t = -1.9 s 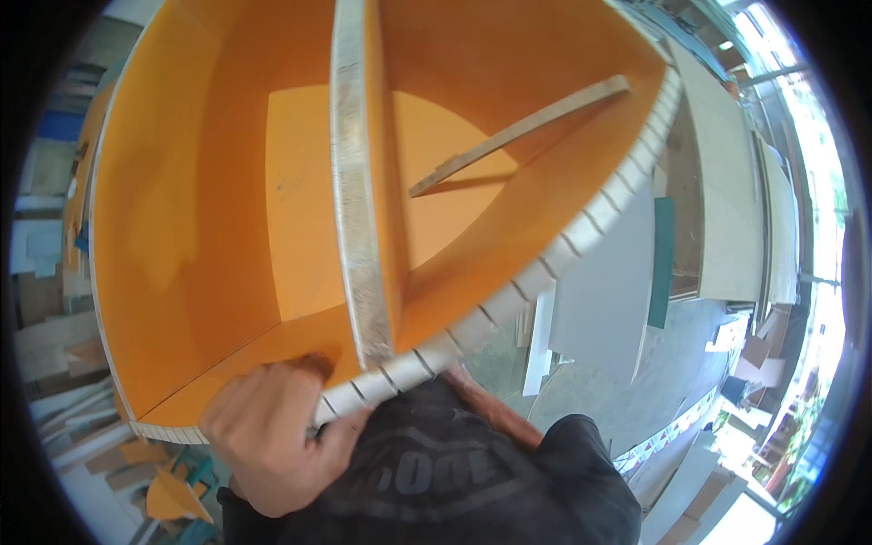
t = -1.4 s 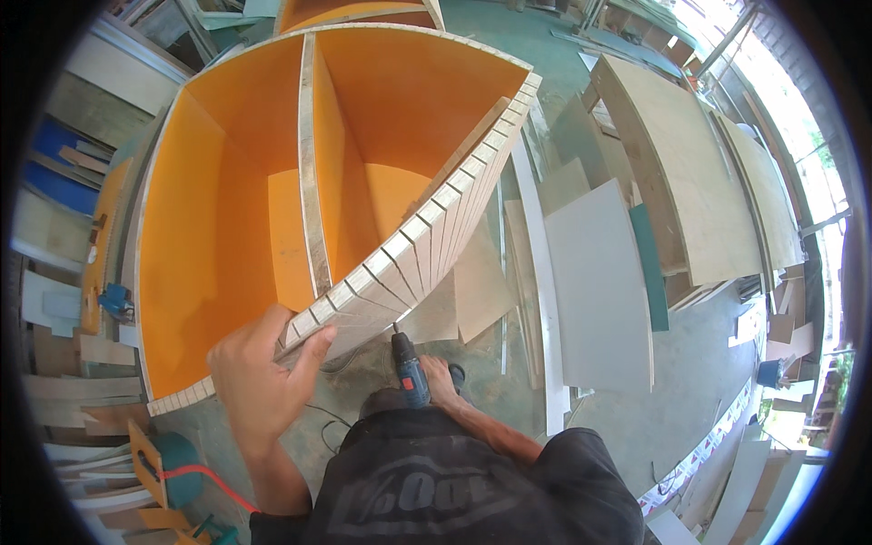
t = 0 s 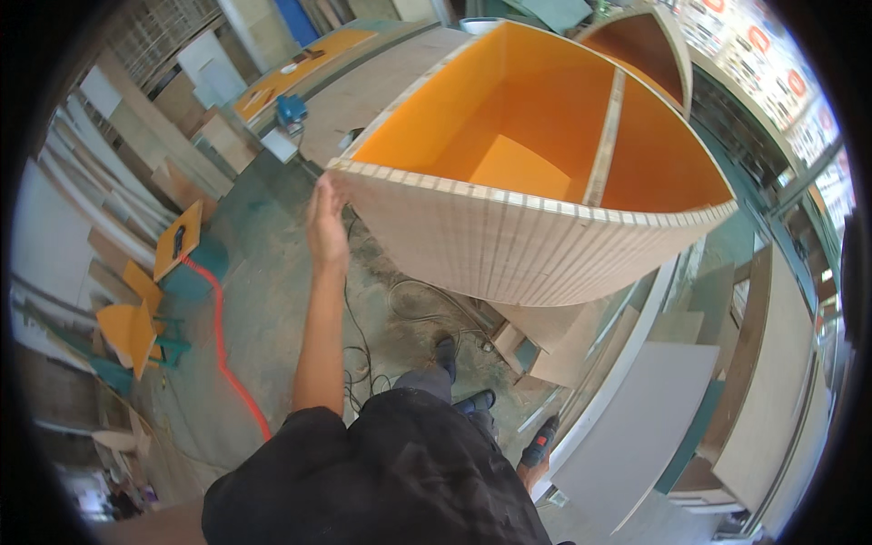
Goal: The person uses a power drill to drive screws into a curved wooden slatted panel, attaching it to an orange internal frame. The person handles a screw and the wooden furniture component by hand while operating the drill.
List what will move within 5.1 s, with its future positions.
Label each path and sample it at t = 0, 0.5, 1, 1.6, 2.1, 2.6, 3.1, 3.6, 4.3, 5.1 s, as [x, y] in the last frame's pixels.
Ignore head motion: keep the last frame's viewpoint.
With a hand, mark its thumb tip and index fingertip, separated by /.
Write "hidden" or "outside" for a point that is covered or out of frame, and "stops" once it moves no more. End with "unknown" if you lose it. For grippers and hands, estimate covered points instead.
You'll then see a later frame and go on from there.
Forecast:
curved slatted wooden cabinet with orange interior: [531, 170] [522, 165] [527, 170] [527, 170] [527, 170] [527, 170] [527, 170] [515, 171] [537, 220] [568, 232]
blue cordless power drill: [541, 443] [533, 445] [403, 348] [371, 230] [369, 176] [315, 222] [299, 294] [341, 311] [405, 406] [527, 485]
left hand: [312, 181]/[327, 170] [340, 179]/[355, 184] [328, 240]/[340, 241] [322, 245]/[330, 250] [308, 193]/[310, 200] [335, 153]/[335, 162] [415, 84]/[444, 50] [438, 104]/[462, 74] [427, 178]/[454, 124] [482, 269]/[484, 206]
right hand: [534, 446]/[538, 443] [509, 451]/[522, 448] [391, 362]/[402, 353] [355, 244]/[362, 239] [357, 180]/[359, 184] [307, 212]/[312, 216] [300, 257]/[324, 264] [331, 276]/[379, 281] [398, 387]/[434, 359] [531, 475]/[562, 458]

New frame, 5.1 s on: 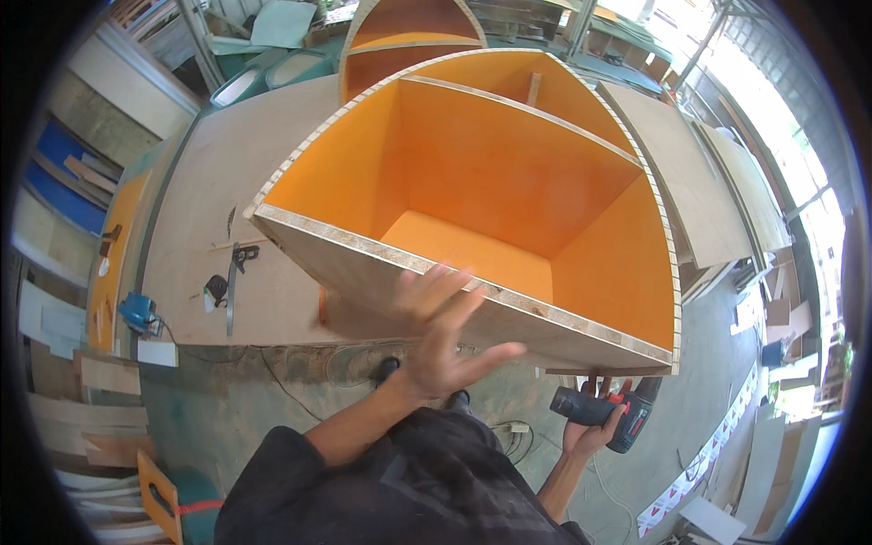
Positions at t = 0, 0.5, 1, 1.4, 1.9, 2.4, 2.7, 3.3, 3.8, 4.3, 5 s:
curved slatted wooden cabinet with orange interior: [477, 225] [497, 213] [497, 218] [478, 225] [462, 222] [500, 223] [483, 226] [489, 237] [474, 245] [479, 245] [473, 212]
blue cordless power drill: [629, 416] [626, 422] [621, 436] [622, 423] [658, 360] [666, 262] [611, 346] [605, 392] [636, 410] [682, 435] [509, 439]
orange utility knife: [323, 305] [327, 301] [281, 285] [279, 300] [279, 300] [279, 300] [279, 300] [279, 300] [279, 300] [279, 300] hidden
left hand: [511, 344]/[470, 295] [332, 306]/[315, 301] [275, 283]/[269, 287] [273, 130]/[302, 128] [309, 231]/[292, 180] [399, 337]/[349, 283] [298, 140]/[305, 130] [319, 136]/[331, 152] [329, 239]/[347, 246] [376, 278]/[371, 285] [438, 168]/[429, 171]
right hand: [627, 409]/[629, 380] [625, 411]/[631, 385] [620, 424]/[628, 399] [623, 410]/[626, 384] [652, 348]/[648, 327] [650, 259]/[641, 248] [596, 344]/[589, 331] [589, 398]/[588, 387] [623, 407]/[624, 394] [660, 433]/[664, 408] [485, 441]/[493, 443]

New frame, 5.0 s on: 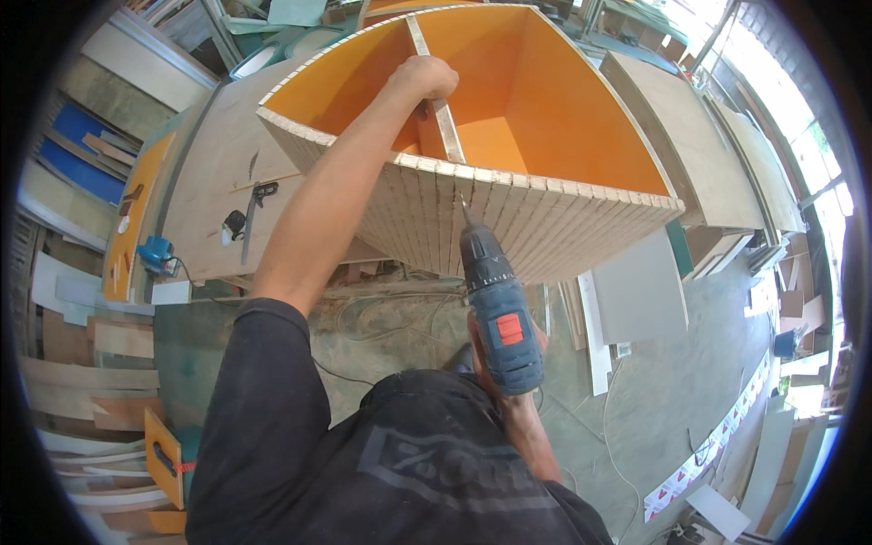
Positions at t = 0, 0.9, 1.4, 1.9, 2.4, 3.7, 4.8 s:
curved slatted wooden cabinet with orange interior: [477, 143] [481, 143] [481, 144] [477, 142] [478, 143] [473, 140] [479, 167]
blue cordless power drill: [501, 316] [487, 315] [491, 309] [490, 303] [488, 302] [486, 323] [478, 315]
left hand: [439, 84]/[432, 90] [432, 86]/[429, 99] [431, 92]/[431, 97] [430, 93]/[431, 96] [429, 91]/[430, 96] [430, 84]/[428, 89] [429, 112]/[426, 107]
right hand: [477, 318]/[485, 318] [470, 316]/[484, 310] [474, 310]/[489, 304] [477, 304]/[491, 302] [478, 303]/[492, 300] [478, 321]/[487, 308] [462, 324]/[469, 316]

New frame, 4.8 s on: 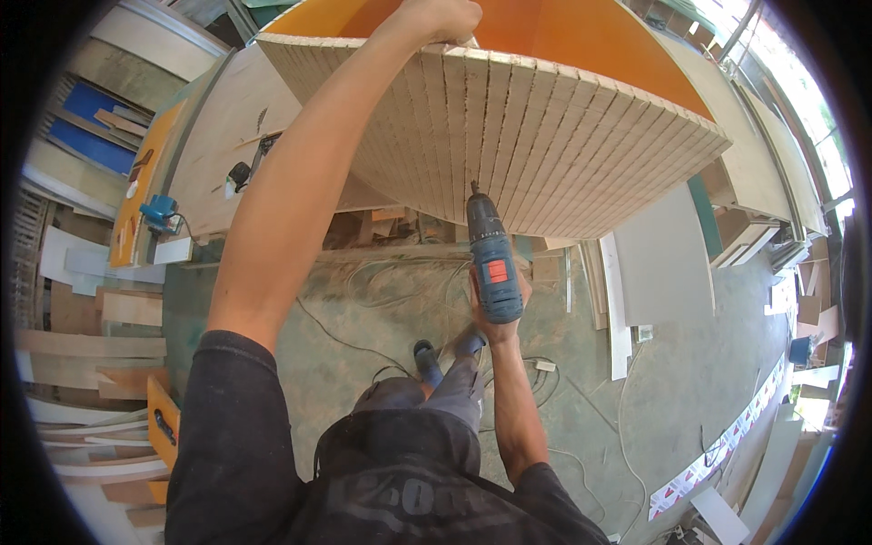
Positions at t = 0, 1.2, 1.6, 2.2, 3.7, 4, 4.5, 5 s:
curved slatted wooden cabinet with orange interior: [497, 95] [497, 113] [494, 104] [490, 103] [513, 136] [508, 144] [504, 128] [504, 158]
blue cordless power drill: [495, 264] [490, 264] [491, 256] [490, 257] [499, 310] [487, 286] [495, 283] [485, 286]
left hand: [439, 35]/[436, 31] [443, 23]/[436, 20] [443, 32]/[438, 26] [439, 34]/[435, 28] [441, 3]/[433, 0] outside [453, 18]/[447, 10] [447, 26]/[442, 19]
right hand: [476, 274]/[485, 265] [475, 266]/[486, 260] [476, 260]/[487, 249] [476, 258]/[489, 245] [473, 320]/[480, 316] [471, 293]/[475, 292] stops

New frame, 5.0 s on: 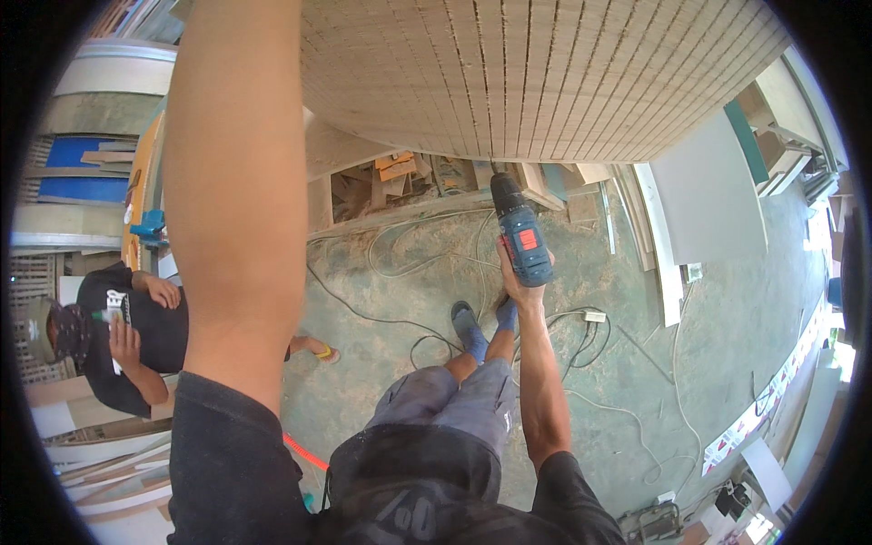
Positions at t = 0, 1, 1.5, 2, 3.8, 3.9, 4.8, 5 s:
curved slatted wooden cabinet with orange interior: [518, 61] [518, 71] [523, 69] [519, 69] hidden [506, 26] [515, 3] [519, 2]
blue cordless power drill: [522, 234] [511, 234] [511, 234] [514, 235] [502, 236] stops
left hand: outside [376, 1]/outside [368, 102]/[367, 65] outside unknown

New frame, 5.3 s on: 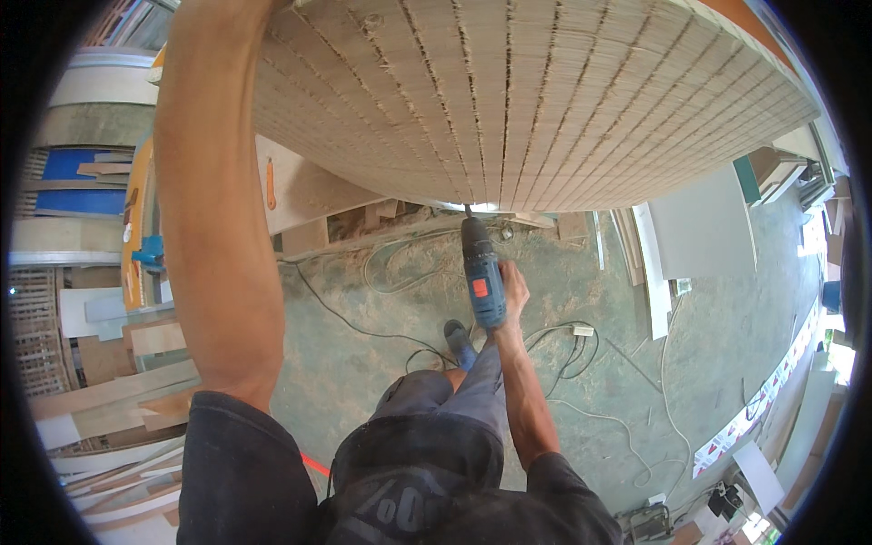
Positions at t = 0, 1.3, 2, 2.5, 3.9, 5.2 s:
curved slatted wooden cabinet with orange interior: [511, 89] [522, 65] [491, 18] outside [507, 6] [505, 6]
blue cordless power drill: [482, 277] [595, 410] [710, 319] [780, 269] stops
right hand: [488, 272]/[493, 267] [581, 421]/[585, 420] [691, 329]/[696, 323] [756, 289]/[769, 272] [764, 274]/[774, 247] [765, 275]/[776, 264]

